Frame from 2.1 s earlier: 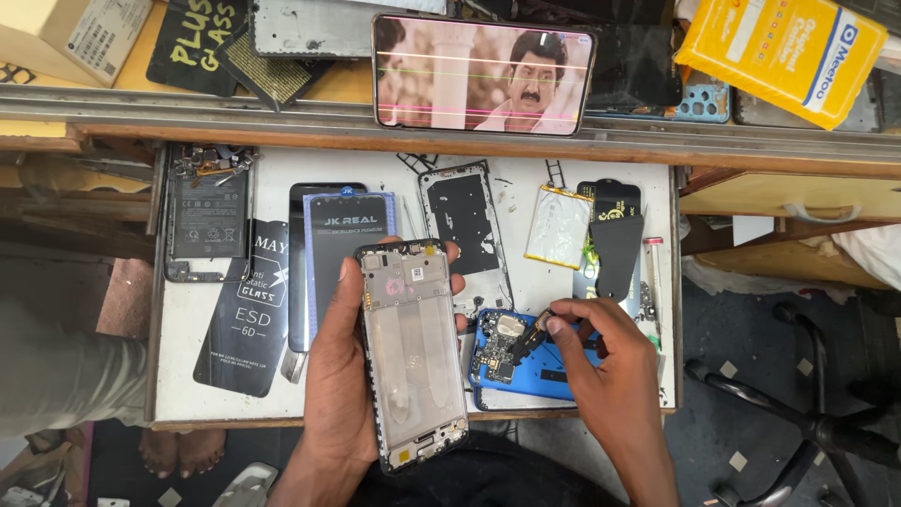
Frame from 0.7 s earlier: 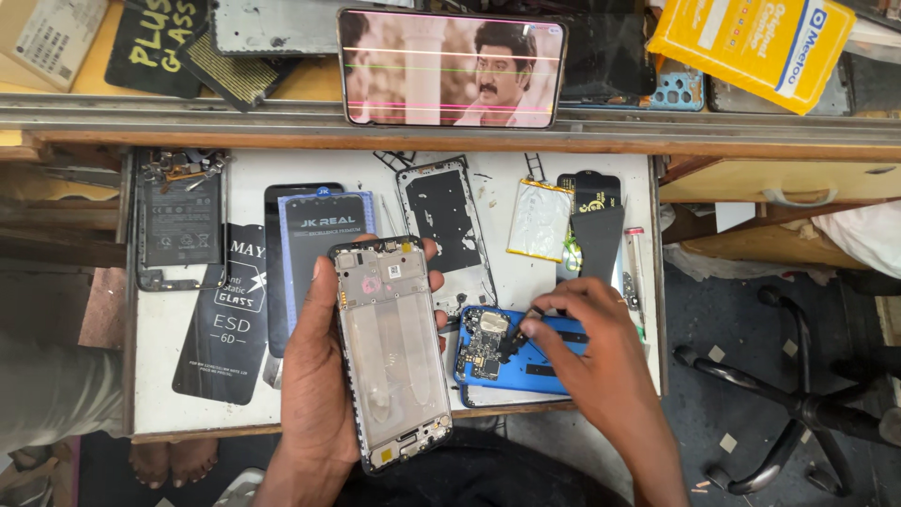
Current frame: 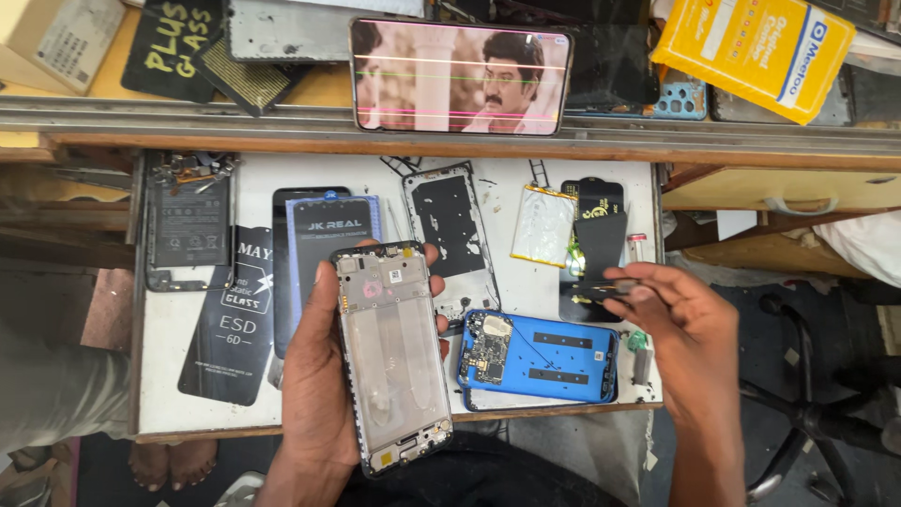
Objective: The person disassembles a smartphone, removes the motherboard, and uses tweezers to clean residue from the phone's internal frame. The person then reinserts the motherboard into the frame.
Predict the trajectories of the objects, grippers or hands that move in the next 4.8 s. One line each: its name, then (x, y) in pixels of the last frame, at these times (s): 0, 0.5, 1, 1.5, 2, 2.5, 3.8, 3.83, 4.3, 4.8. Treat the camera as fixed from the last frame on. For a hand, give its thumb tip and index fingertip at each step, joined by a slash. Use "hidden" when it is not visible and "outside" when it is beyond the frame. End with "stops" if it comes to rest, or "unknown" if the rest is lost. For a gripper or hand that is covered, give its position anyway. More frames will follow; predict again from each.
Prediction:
silver phone internal frame: (393, 355) (397, 355) (393, 348) (384, 349) (388, 350) (387, 351) (320, 336) (321, 338) (343, 340) (421, 364)
black loudspeaker module: (602, 292) (552, 294) stops
left hand: (314, 267)/(410, 249) (318, 271)/(388, 245) (316, 265)/(406, 247) (304, 268)/(396, 247) (313, 267)/(388, 240) (308, 268)/(410, 253) (216, 258)/(296, 220) (218, 258)/(298, 220) (250, 252)/(345, 219) (347, 267)/(438, 253)
right hand: (634, 287)/(624, 267) (651, 266)/(643, 254) (519, 367)/(532, 335) (488, 378)/(507, 316) (476, 363)/(520, 326) (492, 354)/(515, 348) (511, 358)/(523, 353) (511, 357)/(523, 351) (515, 369)/(530, 342) (627, 303)/(627, 272)

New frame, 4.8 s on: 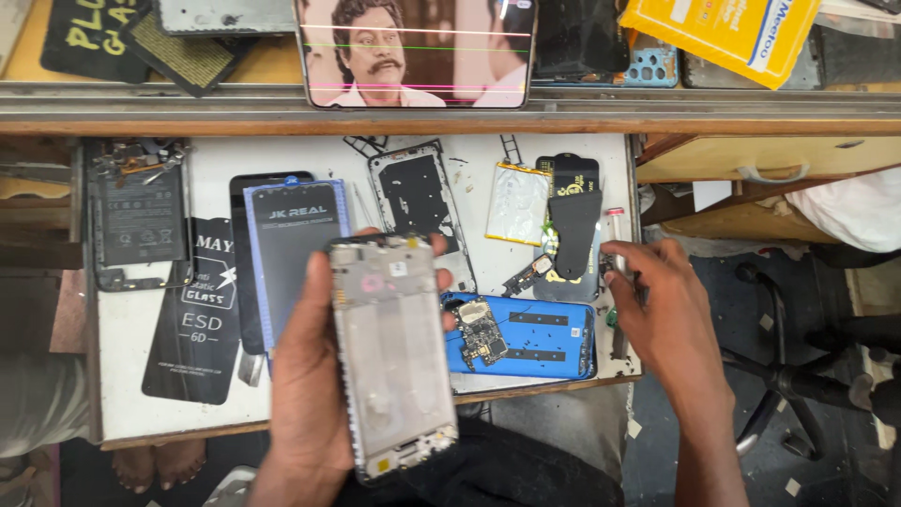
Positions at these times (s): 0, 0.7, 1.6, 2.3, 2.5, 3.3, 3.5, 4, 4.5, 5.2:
silver phone internal frame: (393, 355) (443, 348) (464, 328) (474, 332) (474, 333) (480, 335) (479, 335) (464, 323) (508, 322) (555, 415)
small charging port board: (608, 269) (566, 389) (543, 417) (521, 430) (520, 432) (520, 445) (517, 446) (522, 435) (605, 333) (561, 342)
left hand: (306, 257)/(406, 238) (363, 239)/(466, 225) (378, 222)/(496, 215) (391, 222)/(498, 228) (394, 219)/(501, 228) (396, 220)/(507, 227) (391, 220)/(507, 221) (346, 234)/(432, 184) (309, 284)/(388, 298) (470, 358)/(522, 383)
right hand: (608, 280)/(607, 247) (586, 395)/(589, 368) (570, 421)/(573, 395) (540, 447)/(541, 409) (538, 451)/(537, 409) (526, 471)/(527, 429) (524, 474)/(553, 367) (521, 439)/(521, 385) (609, 356)/(616, 311) (598, 351)/(591, 322)

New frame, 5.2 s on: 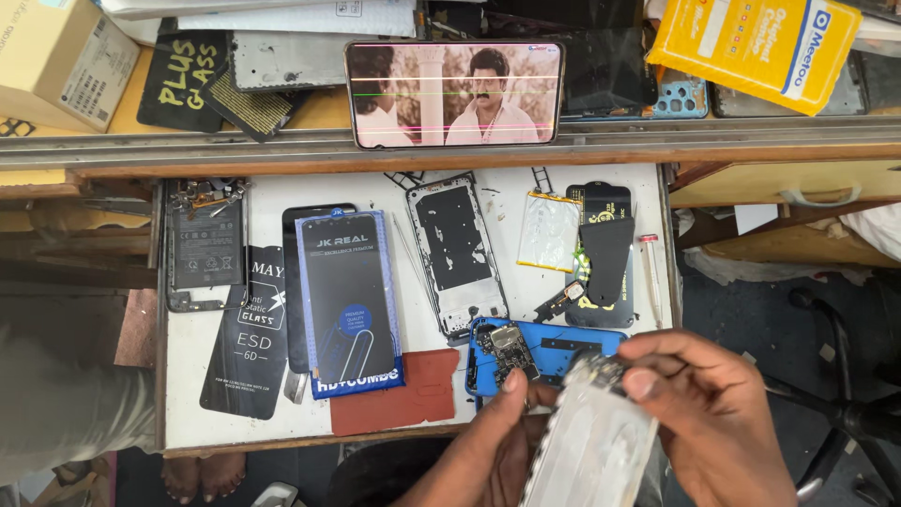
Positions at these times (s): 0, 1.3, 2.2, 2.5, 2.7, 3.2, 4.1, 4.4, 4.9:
silver phone internal frame: (591, 444) (563, 459) (533, 463) (494, 436) (482, 423) (463, 421) (511, 427) (549, 423) (553, 418)
small charging port board: (597, 370) (549, 393) (521, 392) (475, 356) (461, 337) (440, 335) (479, 343) (510, 339) (516, 344)
thin black antenna cable: hidden hidden hidden hidden hidden hidden hidden (574, 405) (584, 390)
left hand: (507, 383)/(558, 410) (554, 412)/(555, 385) (473, 385)/(531, 376) (429, 353)/(501, 329) (417, 329)/(490, 310) (398, 336)/(465, 310) (431, 345)/(501, 311) (458, 347)/(528, 308) (460, 353)/(538, 310)
right hand: (635, 381)/(627, 351) (583, 406)/(589, 378) (544, 401)/(554, 377) (676, 350)/(679, 342) (628, 365)/(628, 349) (563, 360)/(553, 339) (704, 395)/(727, 384) (624, 419)/(637, 410) (659, 435)/(653, 413)

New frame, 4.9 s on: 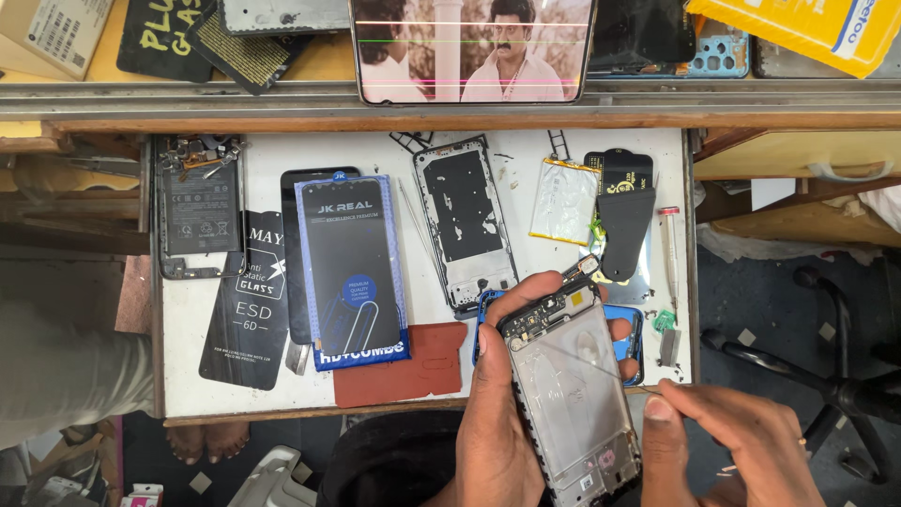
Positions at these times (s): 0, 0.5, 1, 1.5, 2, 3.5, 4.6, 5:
silver phone internal frame: (570, 397) (576, 399) (581, 402) (576, 396) (582, 404) (665, 405) (602, 455) (589, 461)
small charging port board: (532, 318) (537, 319) (541, 321) (539, 317) (550, 323) (661, 304) (571, 402) (561, 412)
thin black antenna cable: (591, 365) (594, 361) (598, 365) (554, 424) hidden hidden hidden (563, 363)
left hand: (472, 327)/(556, 283) (478, 334)/(561, 288) (535, 338)/(567, 289) (533, 340)/(561, 281) (550, 366)/(584, 288) (531, 346)/(550, 291) (522, 321)/(541, 289) (531, 335)/(542, 308)
right hand: (667, 412)/(661, 389) (647, 402)/(660, 395) (660, 404)/(674, 381) (578, 482)/(597, 465) outside (678, 387)/(674, 358) (614, 441)/(598, 413) (600, 444)/(585, 415)

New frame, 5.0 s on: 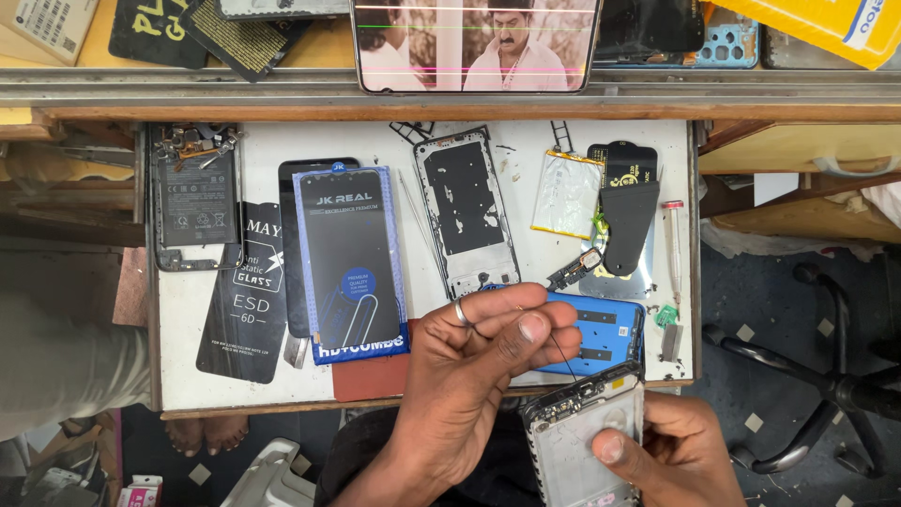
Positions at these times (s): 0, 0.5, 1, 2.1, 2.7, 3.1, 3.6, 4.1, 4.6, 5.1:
silver phone internal frame: (588, 453) (628, 421) (621, 417) (609, 406) (610, 398) (607, 399) (607, 394) (598, 389) stops
small charging port board: (560, 404) (620, 347) (611, 330) (591, 332) (600, 330) (597, 332) stops
left hand: (531, 326)/(543, 298) (533, 338)/(541, 305) (549, 353)/(543, 326) (548, 356)/(545, 336) (547, 353)/(546, 323) (531, 336)/(538, 313) (546, 345)/(547, 323) (558, 342)/(559, 325) (565, 340)/(563, 314) (568, 336)/(564, 314)
right hand: (600, 436)/(585, 407) (645, 400)/(634, 369) (637, 385)/(621, 355) (617, 397)/(617, 361) (621, 390)/(619, 355) (622, 385)/(620, 355) (619, 385)/(618, 355) (610, 380)/(619, 357) (600, 383)/(615, 351) (605, 379)/(620, 352)

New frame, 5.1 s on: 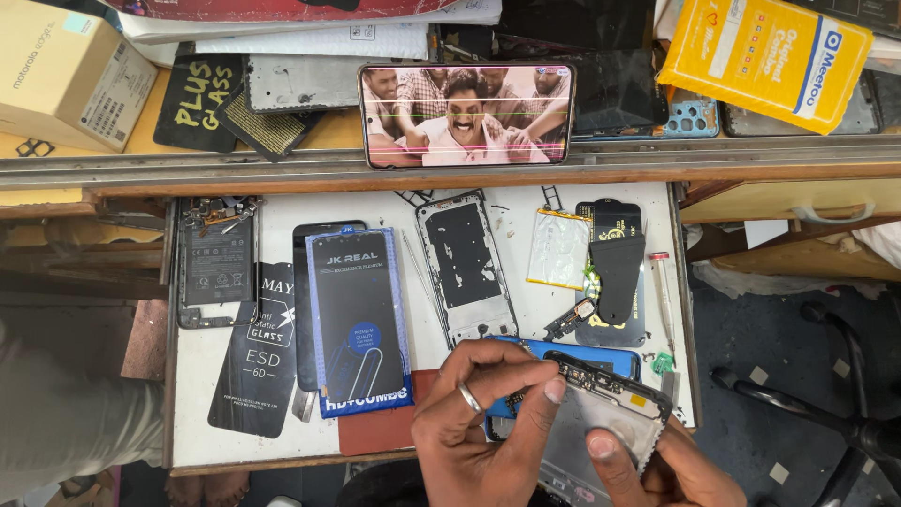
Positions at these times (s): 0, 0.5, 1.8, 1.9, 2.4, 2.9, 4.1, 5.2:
silver phone internal frame: (594, 439) (589, 433) (593, 433) (597, 434) (589, 432) (584, 436) (614, 440) (602, 455)
small charging port board: (588, 379) (584, 381) (583, 389) (586, 390) (575, 392) (569, 397) (603, 383) (596, 403)
left hand: (557, 388)/(552, 367) (553, 383)/(543, 365) (558, 391)/(540, 357) (557, 392)/(542, 358) (544, 394)/(530, 351) (539, 395)/(516, 351) (563, 394)/(550, 391) (575, 410)/(572, 389)
right hand: (603, 429)/(618, 401) (597, 425)/(608, 400) (605, 429)/(604, 397) (603, 425)/(606, 391) (597, 426)/(598, 398) (599, 430)/(605, 414) (619, 438)/(619, 405) (615, 416)/(617, 385)

